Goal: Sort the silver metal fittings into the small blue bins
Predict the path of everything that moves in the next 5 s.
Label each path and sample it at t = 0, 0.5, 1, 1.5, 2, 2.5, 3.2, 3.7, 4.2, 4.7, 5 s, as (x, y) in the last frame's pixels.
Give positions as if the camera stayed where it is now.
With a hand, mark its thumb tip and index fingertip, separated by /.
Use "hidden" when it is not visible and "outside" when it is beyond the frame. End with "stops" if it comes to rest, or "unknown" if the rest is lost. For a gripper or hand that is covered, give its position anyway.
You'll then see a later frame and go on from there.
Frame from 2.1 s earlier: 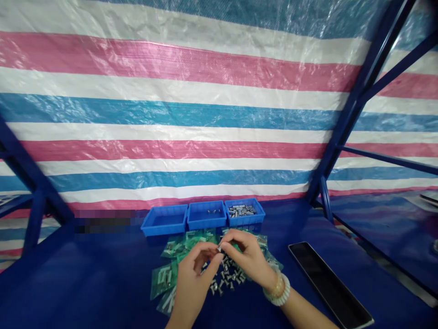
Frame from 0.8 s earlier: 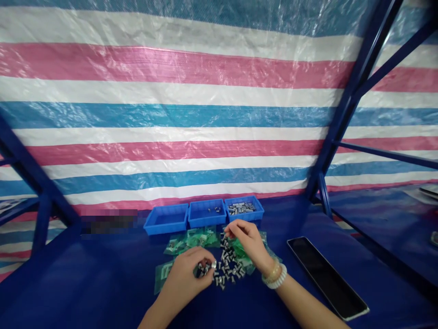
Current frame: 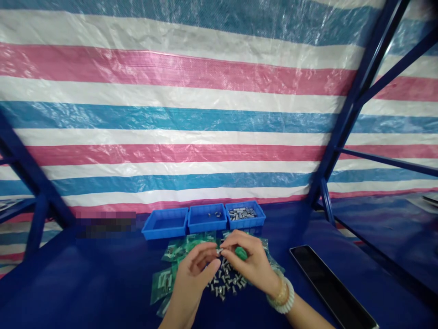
silver metal fitting: (219, 251) (223, 234) (202, 214) stops
silver metal fitting: hidden hidden hidden hidden (208, 253) (212, 255) (218, 253) hidden hidden hidden hidden
silver metal fitting: hidden hidden hidden hidden hidden hidden hidden hidden (202, 271) (216, 241) (219, 241)
left hand: (219, 259)/(215, 247) (220, 229)/(220, 226) (206, 245)/(214, 247) (199, 284)/(206, 284) (208, 256)/(204, 255) (212, 259)/(209, 259) (219, 256)/(218, 251) (212, 235)/(221, 231) (199, 270)/(206, 272) (220, 244)/(217, 243) (220, 240)/(221, 252)
right hand: (222, 251)/(220, 253) (219, 249)/(215, 259) (230, 234)/(225, 238) (229, 235)/(225, 239) (217, 263)/(214, 248) (220, 259)/(212, 258) (215, 256)/(213, 263) (227, 238)/(224, 237) (227, 238)/(224, 239) (223, 250)/(218, 243) (224, 248)/(219, 241)

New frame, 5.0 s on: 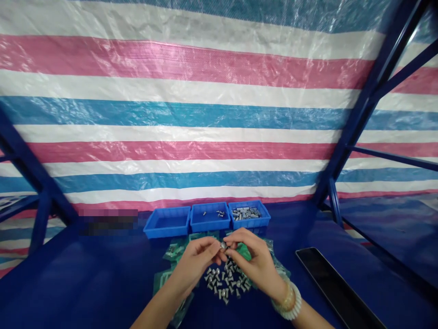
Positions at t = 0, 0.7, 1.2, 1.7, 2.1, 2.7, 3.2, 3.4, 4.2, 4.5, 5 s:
silver metal fitting: (223, 245) (227, 245) (212, 202) (196, 218) (196, 218) (196, 218) (196, 218) (196, 218) hidden hidden hidden
left hand: (223, 242)/(225, 254) (227, 245)/(228, 248) (216, 206)/(213, 200) (206, 274)/(213, 275) (209, 265)/(214, 267) (222, 249)/(220, 248) (221, 243)/(221, 244) (224, 247)/(224, 244) (216, 214)/(222, 213) (214, 237)/(221, 236) (218, 257)/(222, 261)
right hand: (228, 251)/(223, 243) (228, 248)/(224, 243) (236, 238)/(229, 232) (235, 238)/(229, 236) (234, 241)/(227, 243) (228, 249)/(222, 239) (227, 248)/(223, 250) (228, 246)/(227, 250) (226, 246)/(222, 242) (234, 236)/(231, 233) (232, 239)/(229, 237)

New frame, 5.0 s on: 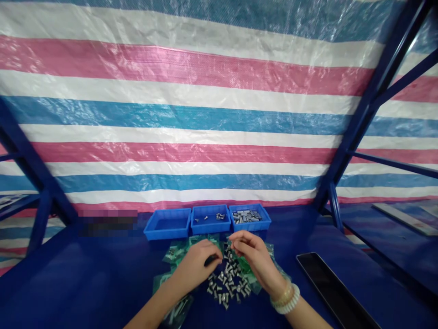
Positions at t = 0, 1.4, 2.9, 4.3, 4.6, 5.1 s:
left hand: (218, 261)/(223, 265) (224, 254)/(218, 243) (212, 273)/(217, 275) (219, 245)/(222, 247) (222, 247)/(219, 243) (227, 250)/(221, 247)
right hand: (233, 242)/(230, 240) (228, 254)/(222, 254) (234, 239)/(229, 241) (231, 244)/(225, 245) (229, 250)/(221, 246) (227, 251)/(222, 251)

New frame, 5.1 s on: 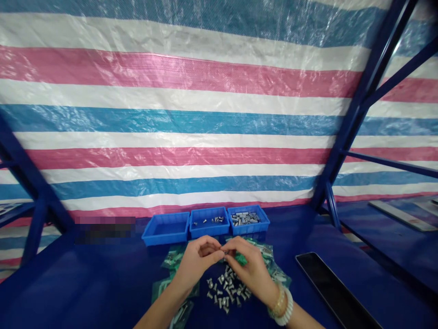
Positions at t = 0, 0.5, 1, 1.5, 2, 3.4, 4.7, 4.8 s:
left hand: (226, 253)/(220, 251) (229, 259)/(225, 248) (224, 252)/(223, 253) (204, 223)/(208, 216) (209, 284)/(214, 285) (226, 258)/(223, 251) (215, 260)/(222, 260) (216, 254)/(222, 254)
right hand: (226, 254)/(221, 254) (230, 249)/(229, 251) (227, 250)/(224, 257) (227, 254)/(219, 255) (229, 251)/(221, 253) (228, 251)/(228, 255) (230, 245)/(228, 246) (230, 245)/(227, 246)

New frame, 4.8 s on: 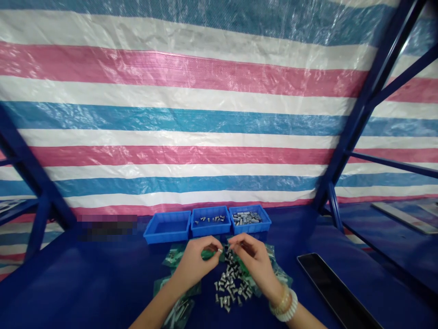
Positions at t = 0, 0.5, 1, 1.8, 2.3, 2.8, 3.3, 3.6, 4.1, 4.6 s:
silver metal fitting: hidden hidden hidden hidden hidden (220, 259) (226, 252) (226, 250) (226, 251) hidden
left hand: (218, 252)/(224, 253) (224, 251)/(217, 247) (226, 260)/(224, 254) (206, 222)/(211, 215) (201, 228)/(204, 231) (214, 245)/(216, 247) (224, 255)/(224, 247) (222, 253)/(224, 245) (227, 254)/(228, 252) (213, 218)/(219, 211)
right hand: (232, 244)/(229, 245) (230, 253)/(223, 249) (230, 253)/(228, 254) (227, 253)/(221, 254) (228, 270)/(218, 269) (225, 258)/(222, 261) (230, 252)/(227, 250) (231, 251)/(227, 250) (227, 253)/(224, 258) (233, 244)/(228, 244)

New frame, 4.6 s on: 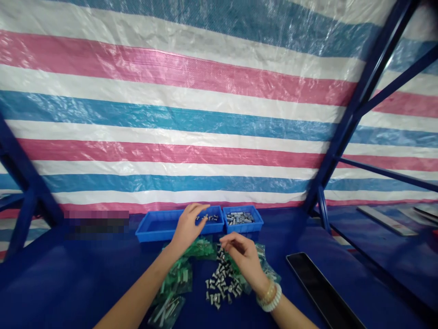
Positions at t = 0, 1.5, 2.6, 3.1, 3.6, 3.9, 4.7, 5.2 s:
left hand: (206, 218)/(213, 211) (214, 263)/(213, 258) (199, 228)/(200, 219) (194, 232)/(196, 230) (193, 233)/(195, 229) (204, 242)/(209, 239) (206, 243)/(211, 248) (216, 272)/(224, 258)
right hand: (225, 243)/(220, 244) (218, 257)/(215, 258) (236, 238)/(226, 233) (240, 237)/(231, 224) (242, 235)/(230, 225) (231, 240)/(220, 236) (215, 242)/(215, 242) (229, 279)/(231, 274)

